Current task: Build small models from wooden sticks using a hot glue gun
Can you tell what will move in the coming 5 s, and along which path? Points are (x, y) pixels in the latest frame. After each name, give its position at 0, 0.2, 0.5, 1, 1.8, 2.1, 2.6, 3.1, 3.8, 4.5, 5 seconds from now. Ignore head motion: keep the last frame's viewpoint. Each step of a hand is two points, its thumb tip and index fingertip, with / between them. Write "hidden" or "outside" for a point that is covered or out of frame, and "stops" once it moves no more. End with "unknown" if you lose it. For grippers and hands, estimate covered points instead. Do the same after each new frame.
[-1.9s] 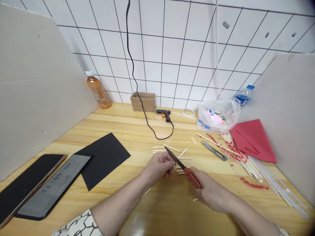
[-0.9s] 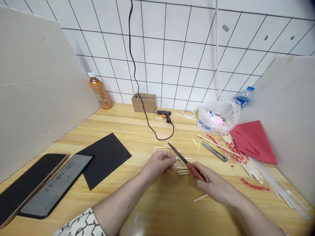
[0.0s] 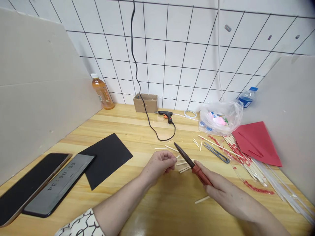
red-handled pliers: (195, 168) (205, 162) (207, 161) (208, 167) stops
long wooden stick: (177, 157) (177, 156) (168, 167) (167, 167) (164, 175) (171, 177) (174, 176) (172, 177) (186, 178) (190, 140) (199, 149)
short wooden stick: (201, 146) (201, 146) (201, 146) (201, 147) (174, 151) (172, 153) (174, 153) (174, 154) (175, 158) (178, 149) (184, 158)
left hand: (179, 159)/(175, 162) (179, 158)/(174, 161) (179, 157)/(175, 162) (179, 157)/(176, 160) (176, 154)/(174, 154) (176, 154)/(174, 156) (177, 156)/(176, 157) (178, 156)/(177, 158) (179, 158)/(177, 155) (176, 156)/(173, 158) (183, 163)/(181, 166)
right hand: (206, 190)/(194, 162) (213, 179)/(201, 161) (213, 173)/(205, 163) (205, 150)/(207, 155) (177, 158)/(179, 163) (174, 160)/(177, 165) (174, 162)/(176, 167) (173, 163)/(175, 166) (177, 166)/(181, 178) (184, 163)/(184, 164) (186, 155)/(183, 157)

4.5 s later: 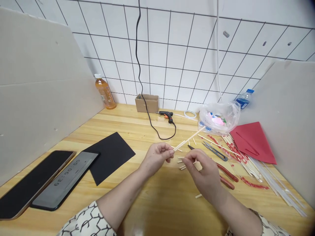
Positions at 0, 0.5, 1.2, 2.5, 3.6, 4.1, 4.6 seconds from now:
long wooden stick: (191, 138) (199, 146) (198, 149) (199, 149) (198, 148) (195, 149) (190, 150)
short wooden stick: (180, 145) (187, 153) (186, 156) (187, 158) (186, 157) (182, 158) (181, 157)
left hand: (178, 152)/(175, 155) (185, 159)/(182, 162) (185, 162)/(187, 160) (185, 162)/(185, 162) (187, 162)/(182, 166) (186, 161)/(183, 164) (184, 159)/(181, 164)
right hand: (185, 158)/(185, 160) (187, 152)/(184, 154) (192, 150)/(189, 153) (191, 152)/(188, 157) (188, 152)/(186, 154) (183, 157)/(180, 160) (186, 159)/(185, 154)

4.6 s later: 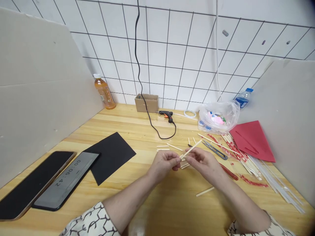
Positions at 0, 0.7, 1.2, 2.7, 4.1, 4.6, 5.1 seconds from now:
red-handled pliers: (223, 168) (209, 158) (198, 161) (191, 164) (192, 165) stops
long wooden stick: (191, 149) (183, 140) (179, 134) (191, 147) stops
short wooden stick: (182, 156) (175, 149) (170, 143) (180, 155) stops
left hand: (184, 158)/(182, 163) (177, 150)/(175, 154) (172, 145)/(171, 149) (180, 157)/(179, 162) (181, 158)/(179, 162) stops
right hand: (187, 159)/(186, 154) (210, 168)/(217, 174) (206, 177)/(197, 171) (198, 181)/(190, 168) (198, 185)/(187, 165) (202, 188)/(187, 172) (202, 187)/(190, 168)

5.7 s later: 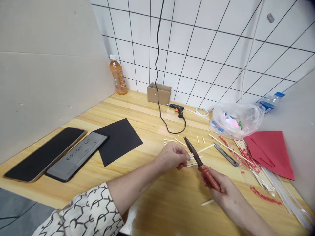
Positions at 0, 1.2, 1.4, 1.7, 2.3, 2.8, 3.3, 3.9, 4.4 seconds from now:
red-handled pliers: (202, 168) (223, 166) stops
long wooden stick: (204, 149) (154, 125) stops
short wooden stick: (190, 155) (190, 148) (192, 150) (196, 156) hidden hidden hidden (198, 159) (200, 159)
short wooden stick: hidden (191, 150) (193, 152) (197, 158) hidden hidden hidden (199, 161) (200, 161)
left hand: (191, 158)/(189, 162) (194, 152)/(190, 154) (196, 154)/(192, 157) (199, 160)/(195, 163) (184, 170)/(181, 174) (181, 170)/(182, 175) (184, 172)/(185, 177) (197, 165)/(201, 163) (200, 165)/(202, 164)
right hand: (210, 190)/(198, 175) (223, 175)/(226, 170) (223, 170)/(226, 166) (196, 160)/(195, 155) (184, 166)/(183, 170) (187, 167)/(186, 170) (187, 167)/(187, 171) (204, 153)/(205, 157) (205, 155)/(205, 158)

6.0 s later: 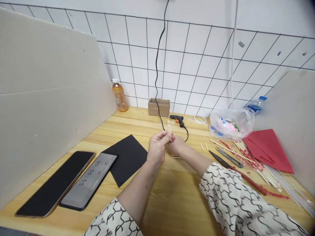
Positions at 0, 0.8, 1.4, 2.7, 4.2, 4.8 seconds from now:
small metal snips: (229, 158) (229, 158) (229, 158) (229, 158) (224, 156) (220, 160)
short wooden stick: (169, 130) (191, 148) (192, 150) (206, 155) (202, 170) (200, 169)
short wooden stick: (170, 130) (192, 148) (193, 150) hidden hidden hidden
left hand: (174, 134)/(172, 135) (196, 153)/(192, 154) (198, 154)/(195, 156) (199, 157)/(193, 146) (209, 169)/(206, 177) (209, 168)/(204, 174)
right hand: (163, 142)/(164, 141) (235, 170)/(235, 173) (232, 159)/(232, 163) (209, 160)/(206, 169) (228, 160)/(227, 162) (223, 163)/(216, 161)

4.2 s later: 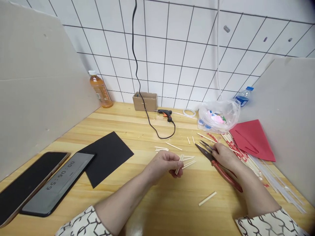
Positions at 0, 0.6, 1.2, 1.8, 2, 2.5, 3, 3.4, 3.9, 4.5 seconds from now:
small metal snips: (211, 148) (201, 153) (192, 159) stops
short wooden stick: (180, 164) (178, 163) (178, 169) stops
right hand: (214, 152)/(212, 154) (203, 156)/(198, 154) (194, 163)/(192, 159) stops

